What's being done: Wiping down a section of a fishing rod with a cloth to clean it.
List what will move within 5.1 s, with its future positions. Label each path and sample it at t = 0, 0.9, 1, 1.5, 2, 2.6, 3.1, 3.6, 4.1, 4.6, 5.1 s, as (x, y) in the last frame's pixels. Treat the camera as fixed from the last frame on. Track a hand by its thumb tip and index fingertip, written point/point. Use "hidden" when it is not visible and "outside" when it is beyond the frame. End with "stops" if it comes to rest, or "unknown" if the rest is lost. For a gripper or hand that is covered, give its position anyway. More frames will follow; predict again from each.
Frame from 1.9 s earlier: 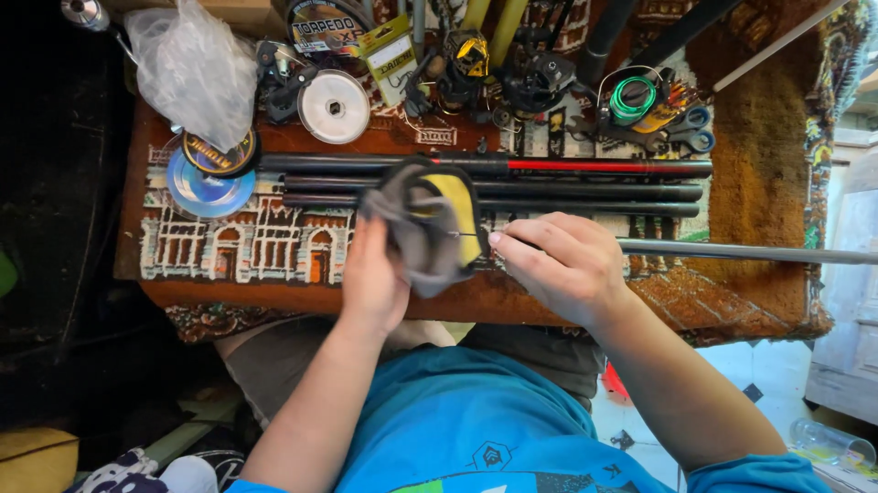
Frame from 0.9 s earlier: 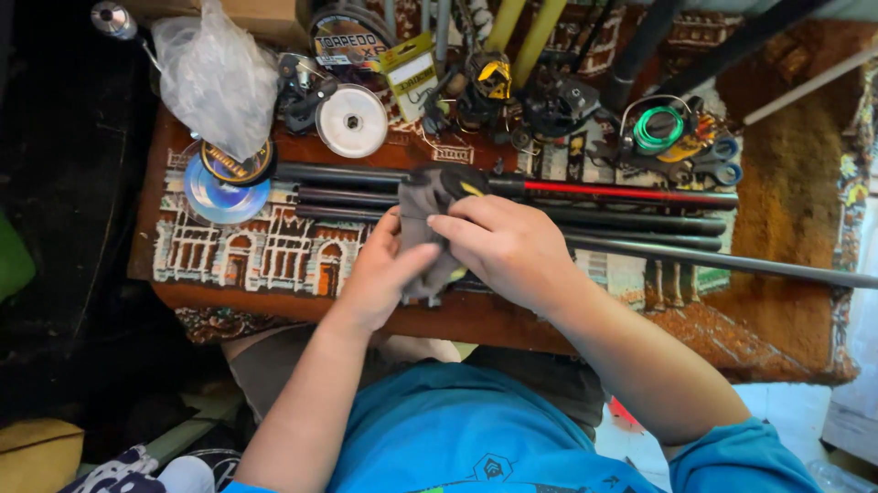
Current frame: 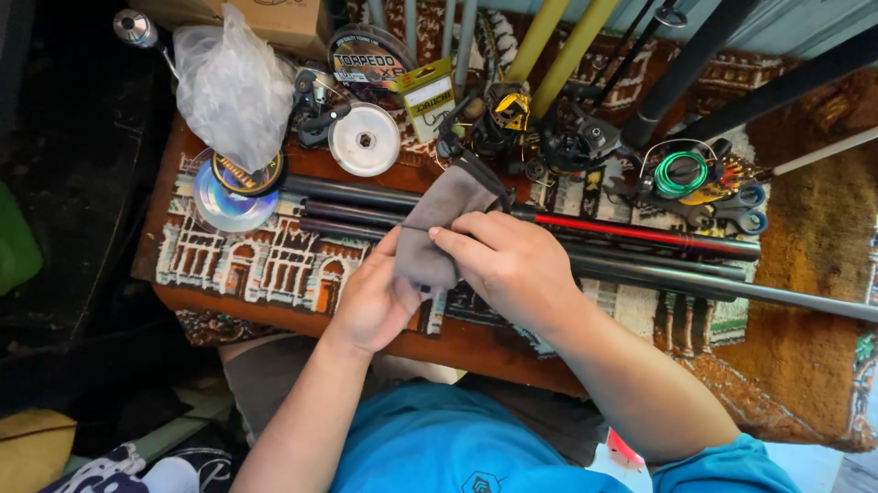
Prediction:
gray and yellow cloth: (442, 222) (387, 225) (422, 235) (374, 221) (385, 218) (387, 222) (396, 228) (366, 221) (389, 228) (394, 229) (352, 221)
long gray fishing rod section: (639, 273) (647, 288) (647, 288) (644, 289) (638, 283) (628, 281) stops
left hand: (406, 254)/(423, 219) (342, 224)/(354, 224) (393, 236)/(402, 236) (333, 230)/(347, 225) (337, 228)/(353, 216) (342, 231)/(356, 218) (355, 237)/(370, 229) (319, 229)/(333, 226) (345, 237)/(359, 235) (349, 237)/(365, 239) (305, 228)/(316, 217)
right hand: (457, 242)/(433, 231) (447, 260)/(439, 256) (443, 265)/(440, 262) (447, 260)/(432, 247) (449, 258)/(420, 243) (438, 254)/(427, 246) (439, 259)/(423, 250) (446, 254)/(426, 246) (442, 263)/(412, 255) (443, 271)/(409, 249) (444, 263)/(408, 246)

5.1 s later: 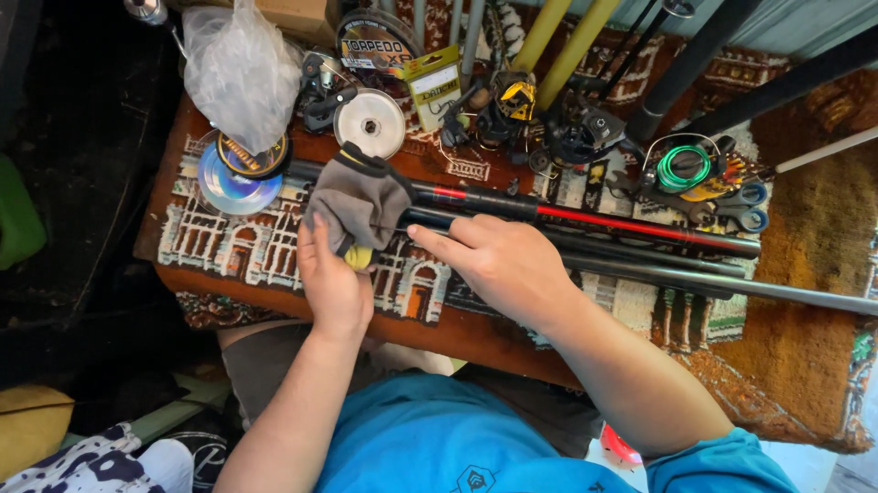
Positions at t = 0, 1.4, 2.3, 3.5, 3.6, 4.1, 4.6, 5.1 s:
gray and yellow cloth: (358, 204) (417, 223) (393, 206) (410, 215) (410, 215) (380, 208) (361, 203) (391, 209)
left hand: (311, 209)/(322, 198) (381, 226)/(388, 221) (364, 238)/(365, 223) (374, 223)/(384, 213) (374, 225)/(382, 214) (340, 220)/(347, 204) (325, 212)/(328, 198) (358, 222)/(359, 209)
right hand: (448, 246)/(413, 228) (443, 252)/(434, 246) (448, 241)/(423, 224) (448, 249)/(428, 236) (449, 250)/(428, 240) (450, 247)/(419, 232) (451, 246)/(424, 234) (455, 246)/(427, 233)

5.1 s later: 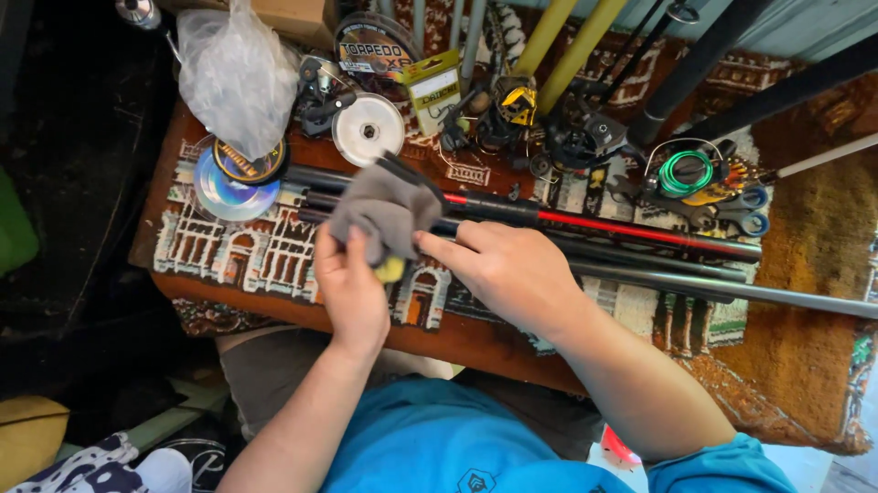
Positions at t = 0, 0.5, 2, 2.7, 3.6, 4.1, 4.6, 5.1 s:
gray and yellow cloth: (387, 214) (388, 219) (436, 226) (400, 216) (417, 225) (406, 218) (381, 208) (414, 224)
long gray fishing rod section: (617, 271) (621, 274) (608, 271) (607, 268) (588, 266) stops
left hand: (353, 227)/(355, 214) (350, 235)/(355, 214) (419, 250)/(424, 243) (362, 221)/(366, 205) (391, 233)/(395, 222) (379, 229)/(378, 218) (343, 217)/(345, 199) (387, 233)/(386, 222)

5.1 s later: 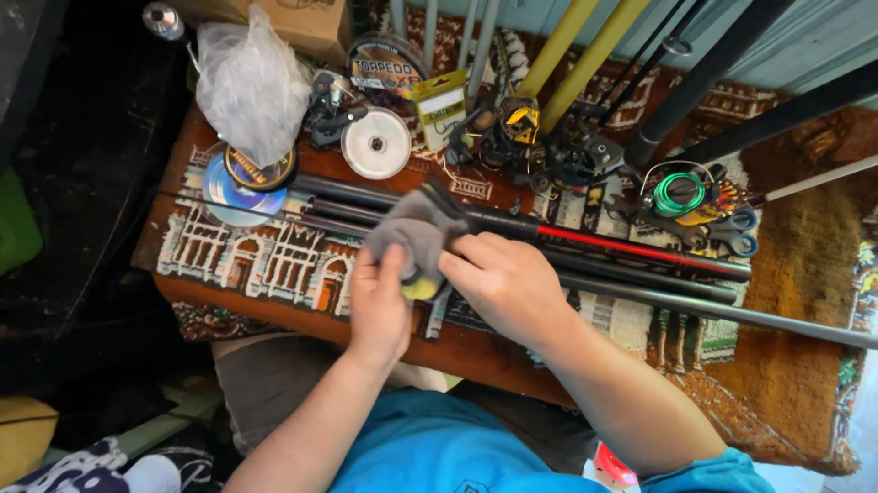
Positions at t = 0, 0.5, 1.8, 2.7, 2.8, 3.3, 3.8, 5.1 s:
gray and yellow cloth: (416, 236) (398, 228) (347, 198) (382, 212) (389, 219) (379, 214) (426, 239) (357, 209)
long gray fishing rod section: (587, 283) (593, 286) (605, 288) (605, 287) (605, 290) (603, 288) (597, 291) (596, 286)
left hand: (390, 243)/(388, 232) (363, 236)/(372, 224) (307, 212)/(305, 191) (344, 222)/(345, 206) (348, 224)/(354, 209) (340, 221)/(341, 206) (400, 253)/(405, 244) (318, 212)/(325, 203)

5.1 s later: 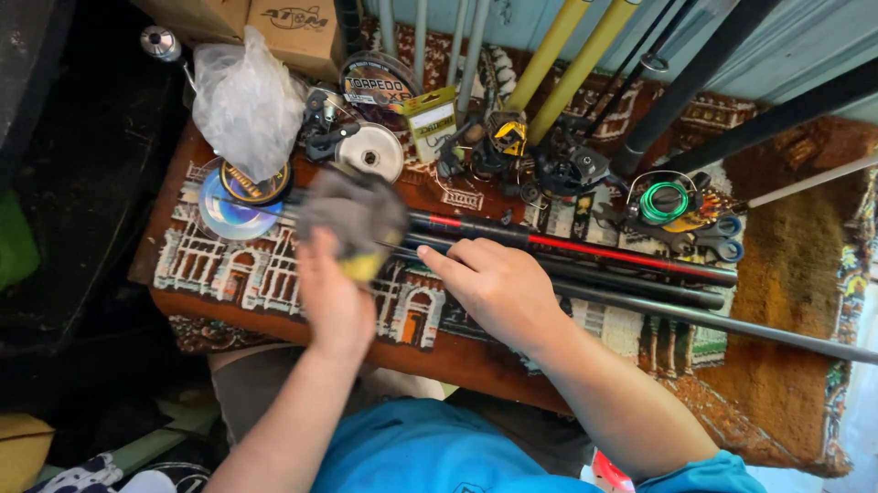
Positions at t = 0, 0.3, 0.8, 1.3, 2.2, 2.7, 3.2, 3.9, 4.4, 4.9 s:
gray and yellow cloth: (351, 219) (327, 212) (331, 215) (385, 234) (402, 238) (416, 247) (409, 237) (371, 221) (411, 239) (424, 249)
left hand: (313, 223)/(321, 214) (285, 211)/(288, 199) (290, 217)/(294, 210) (350, 234)/(353, 225) (369, 240)/(374, 233) (391, 253)/(396, 242) (378, 243)/(382, 232) (336, 231)/(324, 212) (392, 256)/(352, 214) (402, 266)/(404, 232)

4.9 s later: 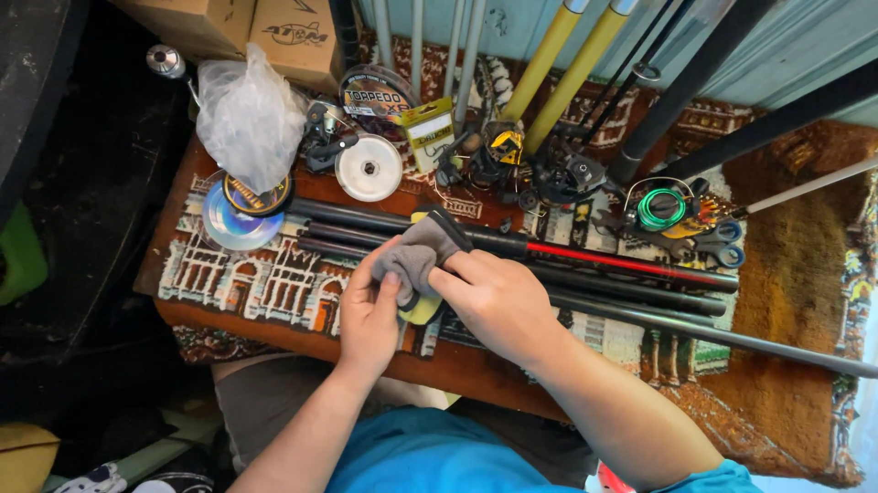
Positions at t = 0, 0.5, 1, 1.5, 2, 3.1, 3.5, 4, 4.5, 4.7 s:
gray and yellow cloth: (420, 259) (424, 261) (435, 249) (348, 236) (336, 235) (357, 231) (380, 247) (341, 227) (333, 225) (407, 259)
left hand: (399, 275)/(400, 242) (417, 305)/(408, 256) (427, 289)/(429, 268) (316, 238)/(322, 224) (304, 234)/(312, 225) (323, 234)/(322, 222) (348, 248)/(356, 234) (304, 234)/(308, 222) (294, 230)/(299, 221) (383, 261)/(389, 257)
right hand: (442, 273)/(424, 266) (453, 268)/(431, 248) (441, 276)/(430, 263) (439, 273)/(424, 264) (433, 280)/(414, 270) (438, 279)/(414, 262) (434, 281)/(415, 267) (439, 278)/(415, 259) (436, 282)/(409, 260) (435, 284)/(411, 268)

